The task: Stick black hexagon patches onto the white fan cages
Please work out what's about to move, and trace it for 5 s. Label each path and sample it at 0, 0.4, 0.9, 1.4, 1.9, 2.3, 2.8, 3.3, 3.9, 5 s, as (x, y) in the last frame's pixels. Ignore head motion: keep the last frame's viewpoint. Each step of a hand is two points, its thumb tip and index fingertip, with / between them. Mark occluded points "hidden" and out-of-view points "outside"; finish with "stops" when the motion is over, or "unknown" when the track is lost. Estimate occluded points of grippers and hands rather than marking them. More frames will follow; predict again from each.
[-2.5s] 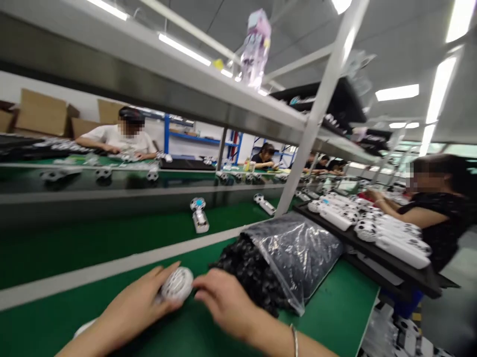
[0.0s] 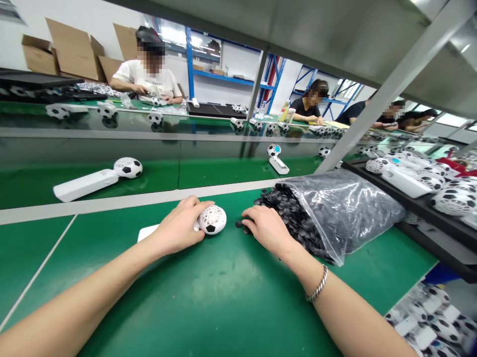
white handheld soccer-ball fan: (186, 227) (186, 226) (190, 220) (195, 214) (195, 216) (195, 216) (195, 215) (196, 215) (204, 213) (210, 215)
black hexagon patch: (211, 228) (209, 228) (209, 227) (203, 228) (206, 228) (205, 229) (201, 230) (203, 230) hidden hidden
black hexagon patch: hidden hidden hidden (235, 223) (232, 223) (229, 222) (216, 234) (214, 234) (212, 235) (204, 233)
left hand: (200, 229)/(214, 205) (197, 227)/(215, 204) (197, 225)/(214, 204) (195, 223)/(218, 212) (202, 231)/(218, 211) (214, 244)/(219, 210) (217, 246)/(220, 212) (221, 241)/(220, 216) (219, 243)/(223, 213) (213, 243)/(226, 218)
right hand: (243, 223)/(242, 221) (261, 194)/(258, 189) (253, 207)/(247, 203) (237, 220)/(235, 216) (235, 224)/(232, 224) (235, 224)/(227, 224) (224, 234)/(214, 234) (217, 233)/(216, 214) (238, 226)/(236, 222) (228, 229)/(224, 228)

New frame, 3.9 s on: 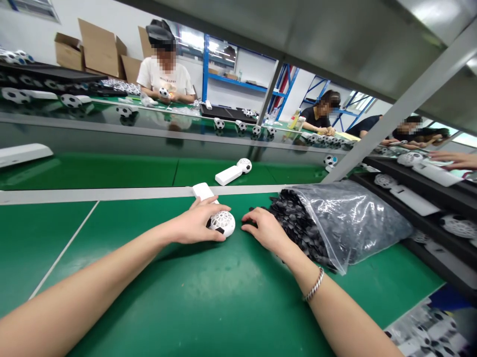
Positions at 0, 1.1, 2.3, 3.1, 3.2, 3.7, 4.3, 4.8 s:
white handheld soccer-ball fan: (214, 210) (220, 212) (214, 207) (229, 211) (231, 213) (234, 212) stops
black hexagon patch: hidden (231, 226) (220, 226) (209, 223) stops
black hexagon patch: hidden hidden hidden (235, 222) (229, 226) (224, 227) stops
left hand: (226, 239)/(231, 212) (222, 239)/(234, 217) (223, 237)/(233, 209) (222, 228)/(229, 212) stops
right hand: (244, 226)/(243, 222) (236, 227)/(233, 226) (255, 218)/(251, 219) (239, 223)/(234, 224) (236, 227)/(231, 228) (227, 227)/(226, 228) stops

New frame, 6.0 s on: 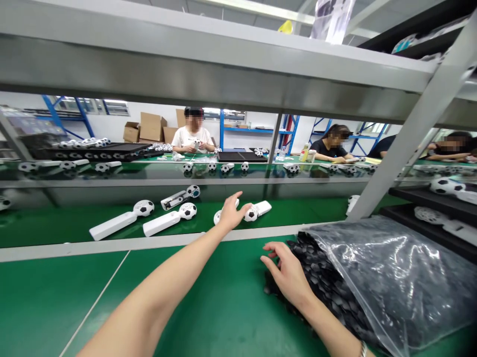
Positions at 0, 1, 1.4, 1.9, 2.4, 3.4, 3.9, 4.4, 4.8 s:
white handheld soccer-ball fan: (225, 212) (241, 285) (211, 267) (215, 276) (214, 276) (213, 261) (216, 260) stops
black hexagon patch: hidden hidden hidden (246, 275) (238, 280) (228, 275) stops
black hexagon patch: hidden hidden hidden hidden hidden hidden (253, 267) (240, 283) (240, 281)
left hand: (247, 208)/(243, 196) (251, 338)/(251, 287) (233, 280)/(221, 259) (241, 291)/(241, 249) (242, 285)/(242, 253) (216, 267)/(238, 249) (216, 267)/(242, 252) (237, 293)/(243, 254) (242, 287)/(241, 254)
right hand: (265, 253)/(263, 248) (267, 272)/(262, 266) (272, 261)/(264, 254) (251, 277)/(245, 276) (243, 280)/(240, 263) (261, 270)/(261, 268) (257, 269)/(254, 268) (246, 283)/(244, 285) (245, 280)/(246, 276)

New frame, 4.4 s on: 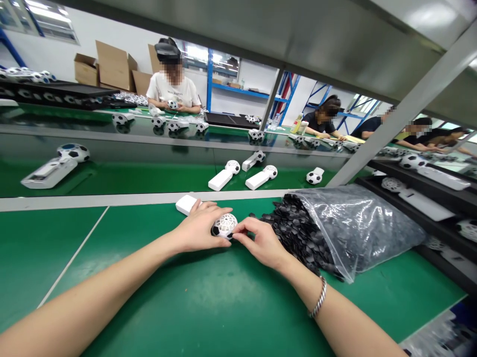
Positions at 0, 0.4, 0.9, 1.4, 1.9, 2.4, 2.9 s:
white handheld soccer-ball fan: (209, 216) (208, 216) (210, 216) (217, 217) (225, 217) stops
black hexagon patch: (230, 235) (230, 233) (229, 235) (227, 236) (218, 236) stops
left hand: (227, 243)/(233, 211) (232, 238)/(232, 212) (232, 238)/(232, 215) (235, 246)/(235, 215) (229, 247)/(239, 224) (227, 246)/(241, 221) (226, 246)/(241, 220)
right hand: (236, 234)/(235, 236) (235, 232)/(236, 230) (240, 220)/(238, 213) (255, 217)/(249, 215) (258, 220)/(256, 219) (246, 226)/(240, 224) (245, 229)/(241, 228)

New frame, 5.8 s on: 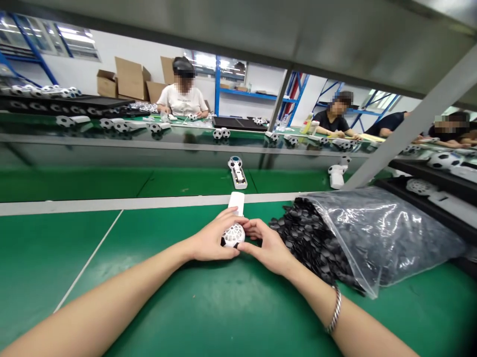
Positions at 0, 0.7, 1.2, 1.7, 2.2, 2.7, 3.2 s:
white handheld soccer-ball fan: (235, 222) (237, 220) (247, 219) (247, 221) (247, 220) (247, 226) (246, 227)
black hexagon patch: (236, 245) (237, 241) (225, 235) (223, 236) (223, 233) hidden hidden
black hexagon patch: hidden hidden hidden hidden (251, 234) (237, 239) (235, 236)
left hand: (234, 251)/(250, 224) (240, 252)/(242, 221) (236, 241)/(241, 217) (233, 241)/(241, 219) (240, 238)/(241, 218) (233, 241)/(242, 221) (235, 240)/(243, 220)
right hand: (239, 246)/(244, 230) (258, 238)/(261, 232) (259, 250)/(259, 244) (263, 249)/(262, 241) (256, 236)/(249, 235) (245, 240)/(236, 240) (239, 236)/(240, 231)

